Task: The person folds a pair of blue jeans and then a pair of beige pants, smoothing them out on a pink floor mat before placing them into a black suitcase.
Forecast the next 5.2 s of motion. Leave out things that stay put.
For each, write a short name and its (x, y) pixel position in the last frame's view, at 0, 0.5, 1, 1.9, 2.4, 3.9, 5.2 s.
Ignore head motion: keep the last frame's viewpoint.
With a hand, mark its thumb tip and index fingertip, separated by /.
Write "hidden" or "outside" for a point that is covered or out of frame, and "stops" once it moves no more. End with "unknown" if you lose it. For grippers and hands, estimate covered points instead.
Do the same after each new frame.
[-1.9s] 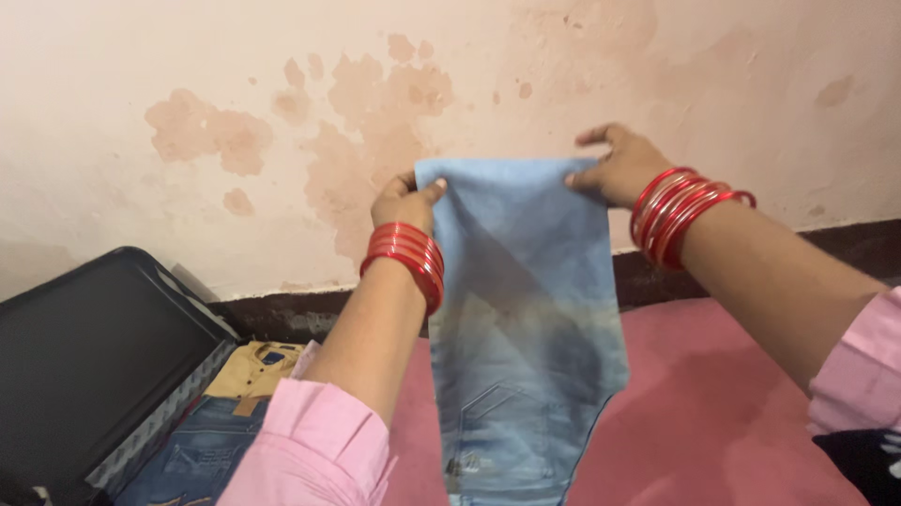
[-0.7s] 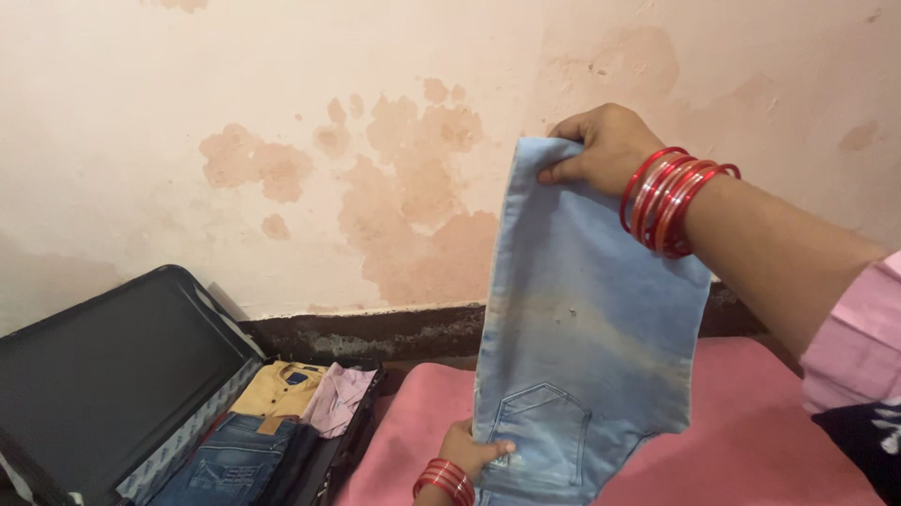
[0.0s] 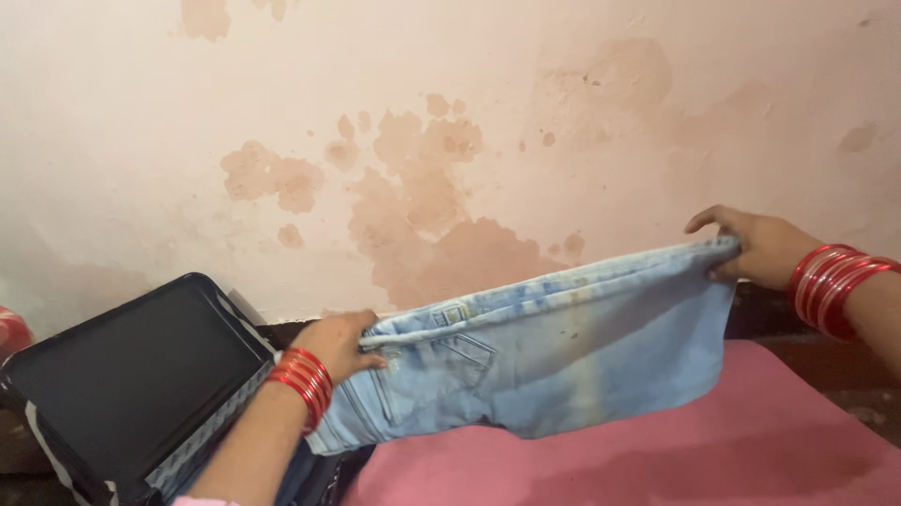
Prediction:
light blue jeans: (542, 358) (533, 434) (542, 409) outside stops
left hand: (383, 361)/(371, 327) (380, 431)/(388, 387) (434, 433)/(454, 415) outside/(483, 474) outside/(461, 484) outside/(507, 474) outside/(513, 477)
right hand: (712, 273)/(698, 234) (702, 361)/(690, 346) (696, 405)/(687, 400) outside/(507, 491) outside/(496, 481) outside/(604, 489) (604, 492)/(634, 466)

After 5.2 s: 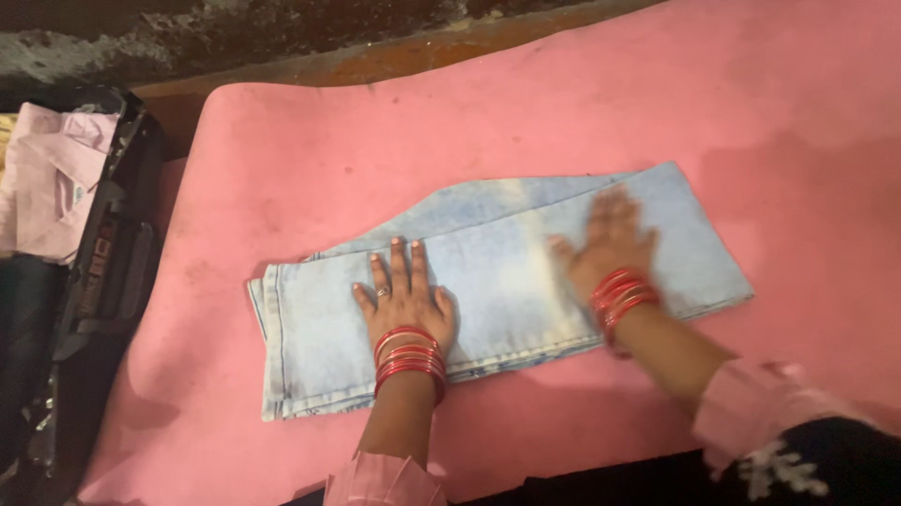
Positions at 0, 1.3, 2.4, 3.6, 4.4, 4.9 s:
left hand: (438, 292)/(413, 240) (340, 316)/(286, 282) (285, 308)/(274, 297) (397, 309)/(364, 256) (498, 297)/(458, 243) (494, 300)/(459, 242)
right hand: (553, 237)/(601, 192) (533, 248)/(580, 206) (283, 355)/(279, 298) (471, 321)/(461, 258) (509, 288)/(515, 225) (593, 275)/(612, 210)

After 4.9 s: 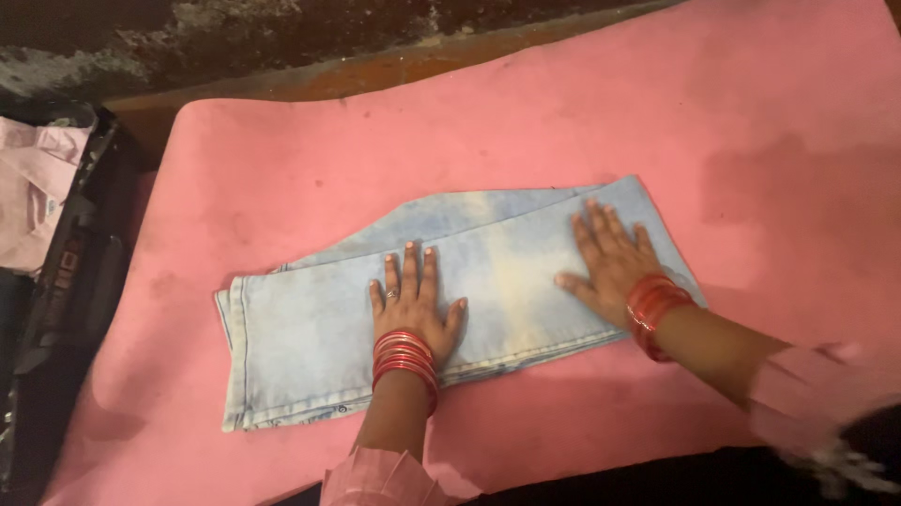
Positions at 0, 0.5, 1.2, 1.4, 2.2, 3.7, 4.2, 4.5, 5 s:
left hand: (461, 301)/(426, 245) (462, 299)/(426, 244) (474, 286)/(430, 244) (571, 281)/(540, 223) (431, 290)/(387, 245) (428, 289)/(385, 243) (386, 332)/(349, 274) (318, 307)/(270, 269) (323, 329)/(275, 290)
right hand: (558, 275)/(575, 213) (585, 252)/(613, 193) (579, 243)/(620, 184) (578, 242)/(618, 182) (563, 227)/(617, 188) (484, 275)/(502, 223) (487, 274)/(504, 224) (487, 275)/(505, 225) (405, 318)/(430, 266)

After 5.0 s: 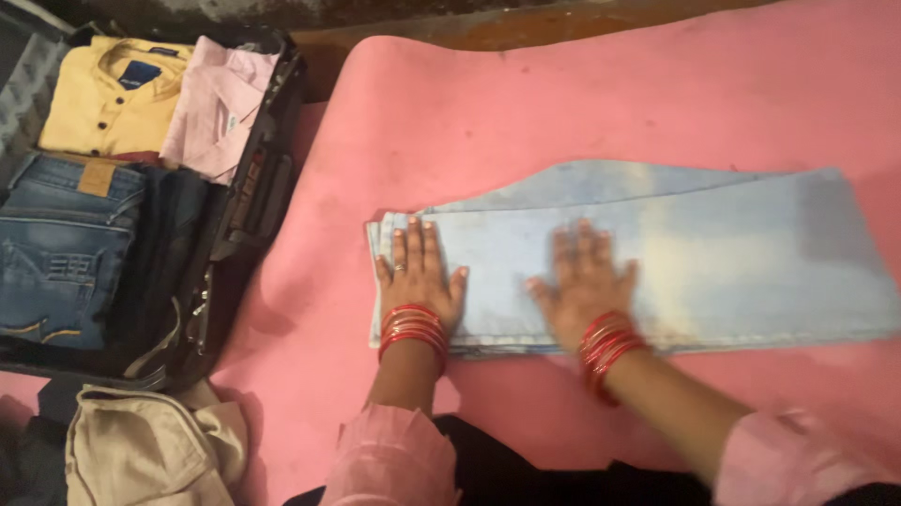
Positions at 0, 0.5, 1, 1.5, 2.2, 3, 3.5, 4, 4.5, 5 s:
light blue jeans: (619, 263) (619, 263) (619, 263) (619, 263) (619, 263) (619, 263) (619, 263) (602, 254) (491, 245) (460, 241)
left hand: (461, 267)/(423, 221) (437, 267)/(413, 227) (381, 236)/(377, 227) (498, 241)/(453, 191) (532, 280)/(504, 217) (668, 277)/(669, 210) (681, 276)/(664, 211) (541, 389)/(519, 315) (399, 224)/(400, 215) (379, 247)/(368, 244)
right hand: (541, 273)/(575, 224) (457, 301)/(453, 250) (379, 312)/(380, 250) (530, 290)/(547, 230) (662, 231)/(700, 179) (644, 266)/(662, 213) (795, 248)/(868, 220) (819, 251)/(826, 247) (509, 231)/(514, 195) (368, 296)/(369, 285)

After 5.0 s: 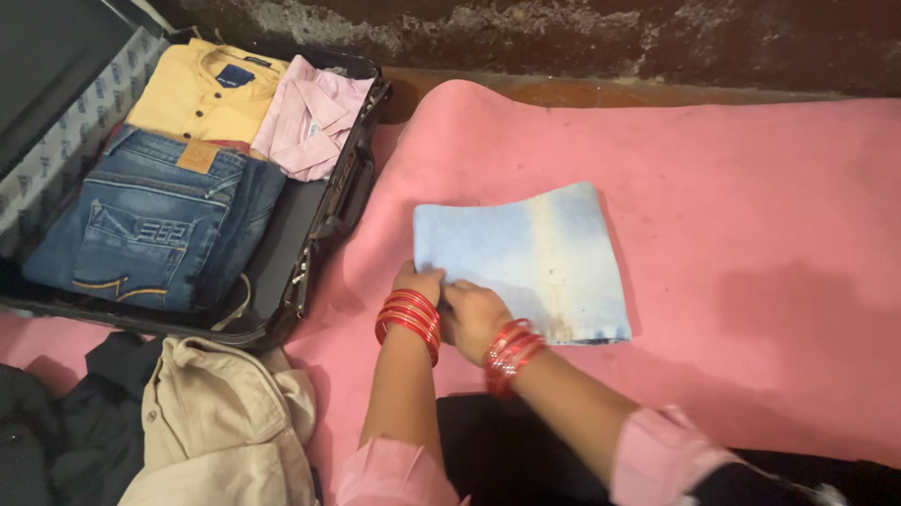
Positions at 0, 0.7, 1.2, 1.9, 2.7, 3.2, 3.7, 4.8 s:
light blue jeans: (521, 267) (521, 272) (511, 281) (511, 281) (511, 281) (514, 267) (520, 233) outside
left hand: (440, 263)/(424, 260) (462, 245)/(446, 237) (453, 246)/(430, 207) (485, 255)/(440, 218) (481, 256)/(439, 218) (494, 290)/(449, 248) (468, 259)/(490, 261) outside/(534, 430)
right hand: (444, 303)/(442, 294) (563, 303)/(579, 258) (552, 300)/(560, 262) (532, 240)/(554, 207) (545, 250)/(570, 214) (570, 277)/(608, 235) (563, 275)/(570, 219) outside

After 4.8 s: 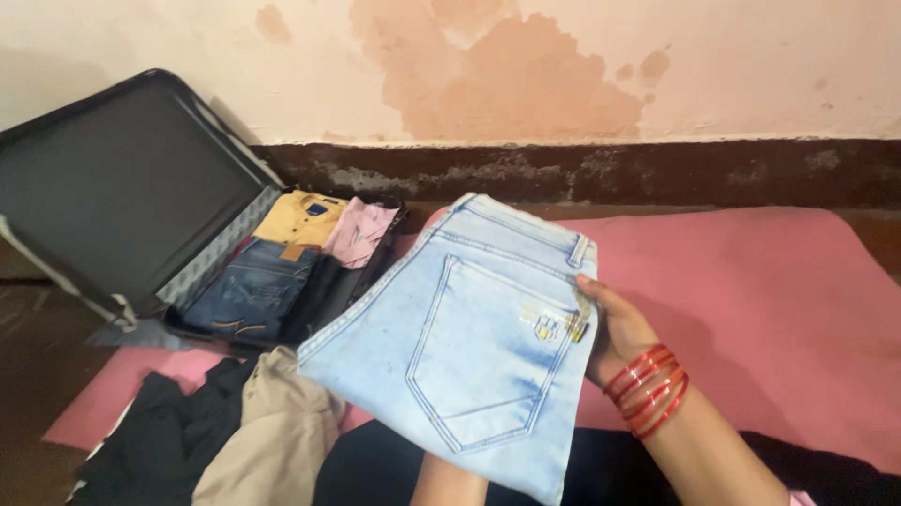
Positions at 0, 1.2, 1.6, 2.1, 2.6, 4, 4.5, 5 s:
light blue jeans: (472, 344) (337, 347) (391, 328) (367, 374) (395, 372) (302, 286) (307, 276) (300, 281)
left hand: (427, 352)/(453, 339) (302, 370)/(334, 363) (329, 342)/(354, 343) (297, 358)/(338, 351) (241, 375)/(314, 359) (297, 321)/(254, 306) stops
right hand: (580, 277)/(552, 277) (423, 237)/(413, 244) (483, 252)/(480, 247) (517, 269)/(471, 303) (468, 319)/(459, 326) (331, 253)/(337, 244) (257, 307)/(250, 293) (299, 268)/(326, 236)

